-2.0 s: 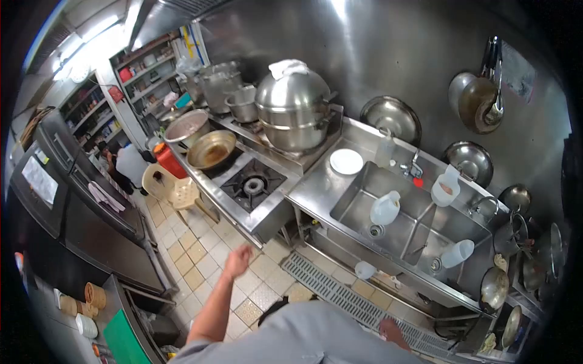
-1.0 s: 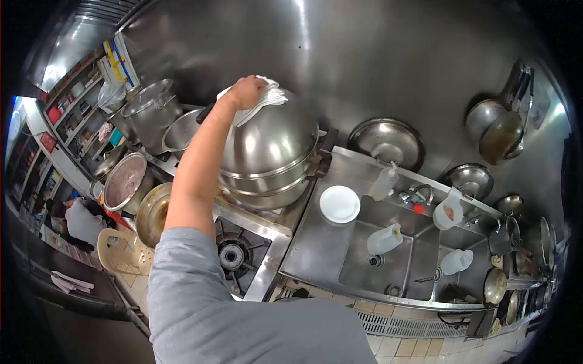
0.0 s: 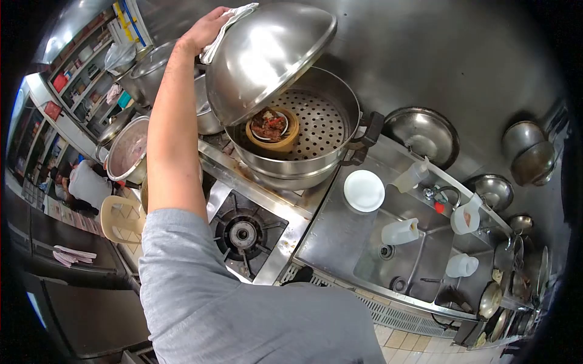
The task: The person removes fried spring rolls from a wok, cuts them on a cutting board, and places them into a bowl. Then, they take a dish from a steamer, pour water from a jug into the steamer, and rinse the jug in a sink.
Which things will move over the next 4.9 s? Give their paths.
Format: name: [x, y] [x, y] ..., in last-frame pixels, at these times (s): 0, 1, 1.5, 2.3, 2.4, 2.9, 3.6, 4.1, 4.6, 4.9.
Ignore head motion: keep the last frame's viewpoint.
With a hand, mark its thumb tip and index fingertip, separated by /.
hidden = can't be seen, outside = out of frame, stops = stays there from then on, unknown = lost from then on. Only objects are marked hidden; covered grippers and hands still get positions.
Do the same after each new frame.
domed steel steamer lid: [269, 59] [223, 75] [292, 101] [315, 113] stops
white folded cloth: [228, 27] [192, 48] [285, 47] [274, 63] stops
bamboo basket with dish of food: [272, 129] [295, 111] [454, 161] [392, 227] [390, 240] [357, 251] [353, 249] [354, 246] [340, 244] [339, 244]
white round plate: [364, 190] [364, 190] [364, 190] [364, 190] [364, 190] [360, 191] [387, 182] [305, 255] [338, 241] [341, 246]
left hand: [233, 13]/[237, 15] [210, 13]/[218, 12] [290, 38]/[284, 27] [357, 213]/[353, 212] [351, 202]/[347, 202] [343, 199]/[340, 201] [381, 196]/[379, 188] [292, 268]/[289, 263] [310, 243]/[314, 244] [326, 219]/[320, 227]
right hand: [378, 358]/[377, 358] [317, 103]/[321, 109] [479, 152]/[482, 163] [405, 231]/[404, 230] [404, 245]/[403, 244] [373, 255]/[371, 249] [374, 238]/[370, 234] [370, 245]/[371, 236] [360, 244]/[361, 240] [398, 234]/[397, 233]

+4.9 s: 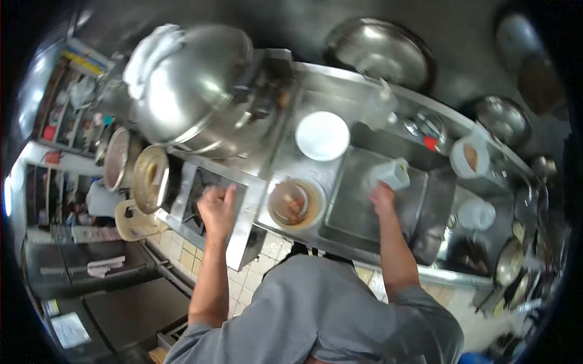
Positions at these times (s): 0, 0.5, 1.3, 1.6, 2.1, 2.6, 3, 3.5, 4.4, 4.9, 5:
domed steel steamer lid: [189, 82] [179, 85] [134, 78] [130, 81] [129, 79] [141, 79] [182, 74] [186, 81] stops
white folded cloth: [150, 56] [150, 56] [111, 62] [109, 64] [105, 68] [110, 64] [152, 55] stops
perforated steel steamer tier: [223, 114] [241, 121] [211, 76] [212, 67] [209, 58] [197, 90] [231, 114] [220, 108] stops
translucent plastic jug with stained spout: [389, 176] [393, 185] [341, 111] [283, 85] [285, 34] [320, 44] [394, 207] [420, 232] [363, 175] stops
curved chrome faucet: [428, 126] [428, 126] [428, 126] [428, 126] [428, 126] [428, 126] [428, 126] [420, 127] [416, 120] stops
left hand: [229, 188]/[225, 198] [251, 57]/[255, 38] [155, 27]/[166, 1] [147, 25]/[158, 2] [141, 27]/[148, 3] [172, 18]/[174, 4] [276, 69]/[284, 44] [419, 127]/[419, 122] [413, 152]/[421, 127] [261, 221]/[264, 219] [267, 210]/[271, 204]
right hand: [377, 182]/[377, 180] [405, 181]/[399, 183] [346, 69]/[352, 71] [218, 71]/[231, 56] [225, 73]/[229, 73] [255, 68]/[256, 69] [403, 212]/[409, 212] [425, 246]/[430, 248] [363, 181]/[367, 178] [336, 202]/[334, 195] [325, 204]/[324, 196]

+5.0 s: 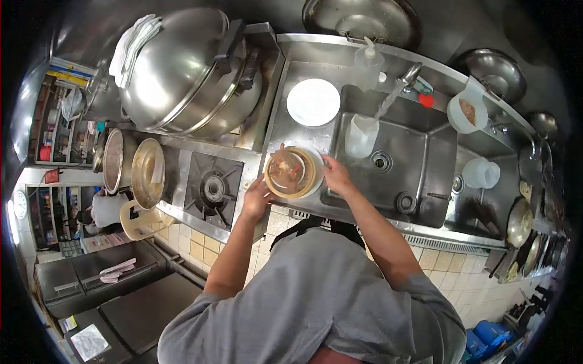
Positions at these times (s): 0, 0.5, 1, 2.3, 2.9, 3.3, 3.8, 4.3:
bamboo basket with dish of food: [290, 172] [343, 203] [445, 323] [507, 346] [506, 354] [502, 356] hidden hidden
white round plate: [296, 172] [346, 202] [440, 319] [504, 345] [505, 353] [501, 356] hidden hidden
left hand: [264, 182]/[268, 176] [315, 196]/[321, 183] [437, 318]/[446, 307] [514, 337]/[510, 341] unknown
right hand: [323, 168]/[321, 161] [366, 219]/[369, 208] [435, 339]/[444, 332] [435, 361]/[432, 361] [447, 353]/[444, 353] [468, 358]/[469, 355] [483, 352]/[482, 349] [496, 317]/[494, 316]

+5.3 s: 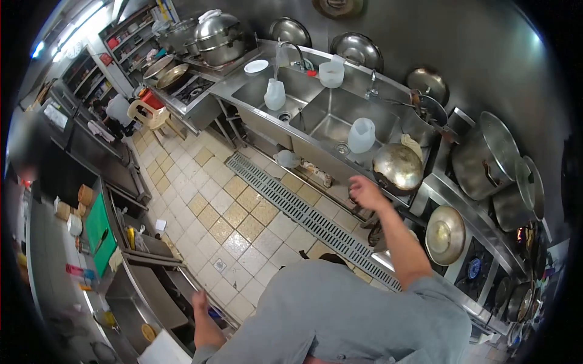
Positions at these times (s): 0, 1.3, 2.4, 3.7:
domed steel steamer lid: [215, 26] [215, 26] [204, 21] [206, 22]
white folded cloth: [210, 15] [210, 15] [198, 12] [199, 12]
perforated steel steamer tier: [219, 42] [219, 42] [224, 27] [226, 29]
translucent plastic jug: [362, 136] [356, 133] [225, 22] [229, 15]
left hand: [204, 290]/[206, 293] [221, 38]/[221, 35] [220, 8]/[223, 8] [223, 11]/[227, 8]
right hand: [353, 193]/[350, 181] [361, 134]/[366, 134] [231, 18]/[234, 16] [230, 21]/[231, 20]

